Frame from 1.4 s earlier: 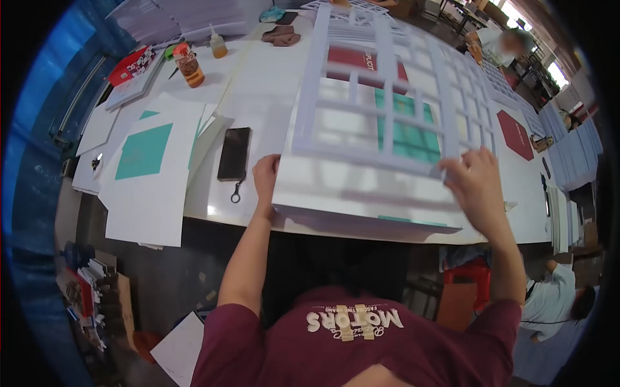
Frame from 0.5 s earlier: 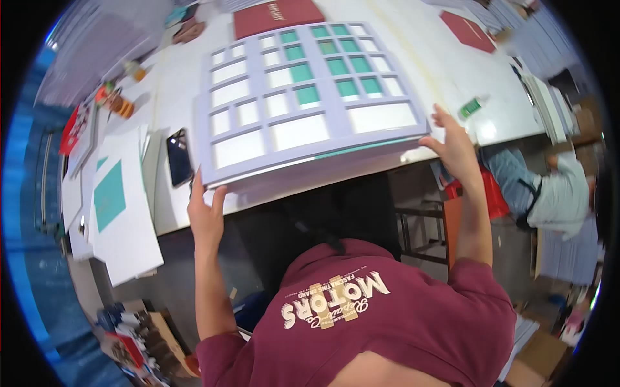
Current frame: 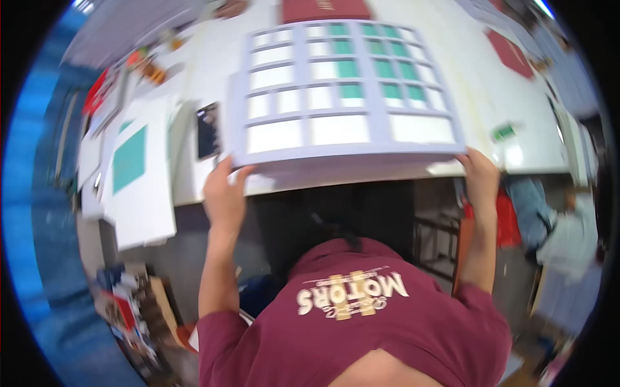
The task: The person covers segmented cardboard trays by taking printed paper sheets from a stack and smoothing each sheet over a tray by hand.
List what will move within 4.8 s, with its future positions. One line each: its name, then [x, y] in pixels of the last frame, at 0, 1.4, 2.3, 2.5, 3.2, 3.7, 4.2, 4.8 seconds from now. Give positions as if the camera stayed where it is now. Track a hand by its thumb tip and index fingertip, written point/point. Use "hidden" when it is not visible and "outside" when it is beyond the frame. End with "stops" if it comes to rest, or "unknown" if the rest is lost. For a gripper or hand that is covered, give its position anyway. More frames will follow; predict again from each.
white sheet with teal print: [141, 176] [139, 176] [127, 172] [121, 199] [127, 211] [90, 108] [303, 70] [322, 75]
left hand: [244, 168]/[235, 158] [139, 240]/[150, 241] [101, 234]/[97, 230] [141, 247]/[134, 237] [136, 267]/[138, 265] [110, 227]/[111, 217] [206, 100]/[217, 94] [222, 93]/[231, 87]
right hand: [460, 157]/[464, 155] [484, 140]/[481, 133] [481, 136]/[478, 130] [480, 138]/[476, 132] [488, 129]/[486, 123] [477, 114]/[475, 103] [474, 117]/[472, 104] [462, 135]/[460, 119]

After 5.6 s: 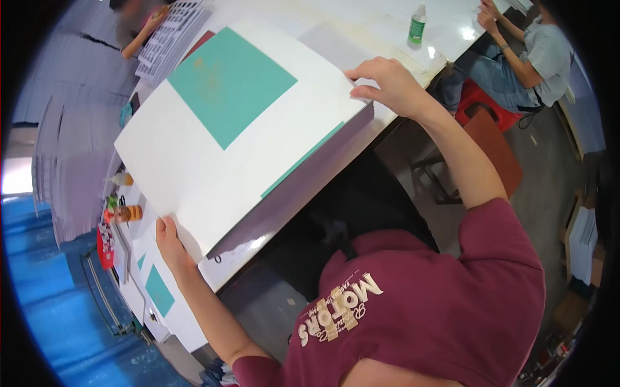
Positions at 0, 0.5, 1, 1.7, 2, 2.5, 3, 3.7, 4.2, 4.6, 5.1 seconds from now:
white sheet with teal print: [232, 134] [233, 135] [235, 136] [239, 138] [240, 138] [245, 136] [245, 137] [245, 137] [255, 133] stops
left hand: [167, 216]/[172, 209] [165, 216]/[170, 209] [168, 215]/[173, 209] [177, 215]/[176, 204] [182, 215]/[180, 203] [189, 216]/[191, 212] [188, 214]/[185, 203] [188, 215]/[178, 203] [188, 214]/[179, 204] [186, 217]/[177, 206] [185, 218]/[176, 208]
right hand: [356, 93]/[348, 77] [335, 181]/[315, 135] [323, 190]/[298, 155] [322, 183]/[294, 159] [320, 184]/[292, 160] [334, 180]/[300, 159] [333, 124]/[332, 80] [257, 47]/[265, 29] [247, 53]/[256, 35] [178, 144]/[173, 123] [163, 166]/[156, 150]

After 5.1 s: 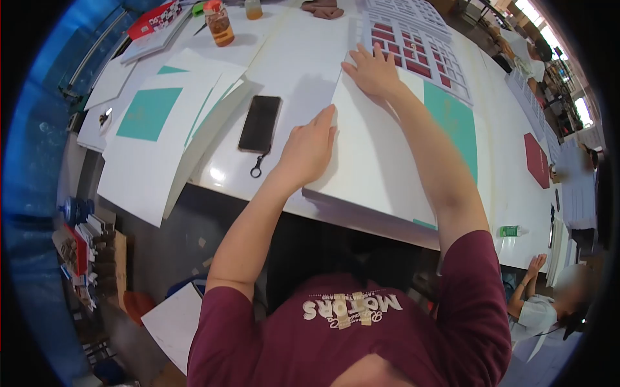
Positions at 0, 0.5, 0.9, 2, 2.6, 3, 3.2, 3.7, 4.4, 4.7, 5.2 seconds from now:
lavender segmented cardboard tray: [417, 50] [417, 50] [417, 50] [429, 55] [418, 57] [445, 57] [446, 40] [427, 147] [419, 151] [421, 154] [421, 149]
left hand: [334, 130]/[332, 109] [328, 126]/[331, 108] [341, 137]/[324, 105] [312, 142]/[309, 133] [312, 136]/[309, 130] [312, 143]/[308, 138] [306, 140]/[306, 136] [305, 139]/[305, 135] [310, 182]/[302, 153] [313, 190]/[309, 164] [326, 197]/[318, 174]
right hand: [346, 66]/[354, 50] [328, 239]/[324, 181] [392, 250]/[423, 211] [471, 97]/[468, 74] [438, 88]/[430, 78] [476, 78]/[470, 64] [505, 107]/[502, 90] [461, 239]/[460, 228] [478, 245]/[498, 228] [479, 248]/[491, 239] [481, 246]/[487, 238]

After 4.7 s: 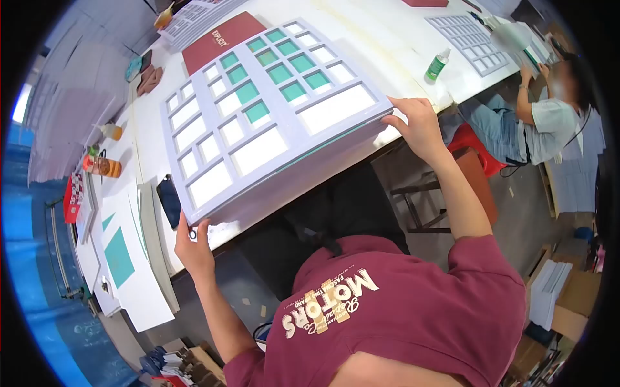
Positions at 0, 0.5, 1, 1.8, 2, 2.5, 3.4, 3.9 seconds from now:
white sheet with teal print: [133, 266] [133, 266] [134, 270] [139, 278] [116, 275] [182, 113] [237, 100] [241, 104]
left hand: [202, 221]/[186, 209] [205, 220]/[189, 212] [176, 304]/[164, 305] [160, 336]/[160, 334] [151, 330]/[148, 325] [145, 220]/[137, 210] [158, 175]/[154, 161] [162, 176]/[160, 163]
right hand: [384, 119]/[389, 98] [398, 112]/[396, 99] [419, 79]/[413, 66] [405, 65]/[398, 54] [398, 66]/[392, 53] [371, 50]/[341, 54] [383, 94]/[374, 82] [381, 95]/[375, 81]

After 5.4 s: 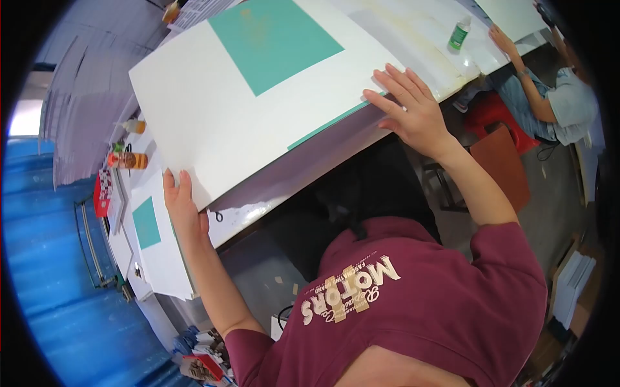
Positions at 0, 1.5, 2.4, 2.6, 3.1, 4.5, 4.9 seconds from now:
white sheet with teal print: [262, 92] [267, 98] [272, 94] stops
left hand: [183, 169]/[181, 157] [200, 180]/[191, 164] [201, 174]/[193, 157] [201, 177]/[189, 159] [201, 179]/[189, 161] [203, 177]/[195, 162] [203, 179]/[197, 162]
right hand: [385, 122]/[368, 91] [379, 118]/[362, 95] [304, 8]/[313, 1] [299, 8]/outside [258, 37]/[265, 13] [322, 39]/[318, 16] [318, 156]/[290, 111]

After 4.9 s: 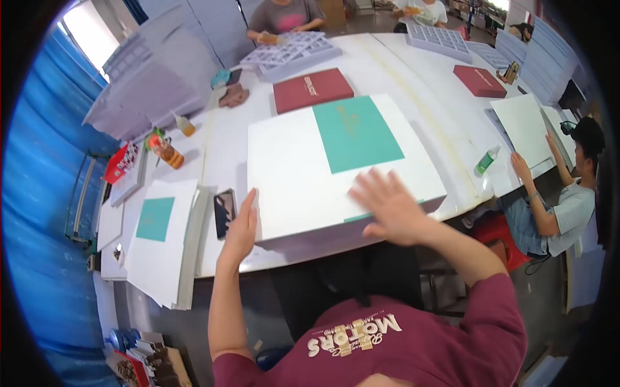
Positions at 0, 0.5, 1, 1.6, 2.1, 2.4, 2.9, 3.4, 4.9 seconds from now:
left hand: [254, 210]/[252, 193] [254, 211]/[253, 193] [254, 211]/[253, 193] [255, 211]/[253, 192] [252, 211]/[248, 189] [237, 202]/[245, 195] [261, 216]/[262, 210] stops
right hand: [363, 232]/[355, 190] [298, 276]/[294, 225] [402, 172]/[410, 142] [304, 122]/[312, 100] [343, 147]/[333, 121] [433, 148]/[440, 143] [427, 171]/[436, 160] stops

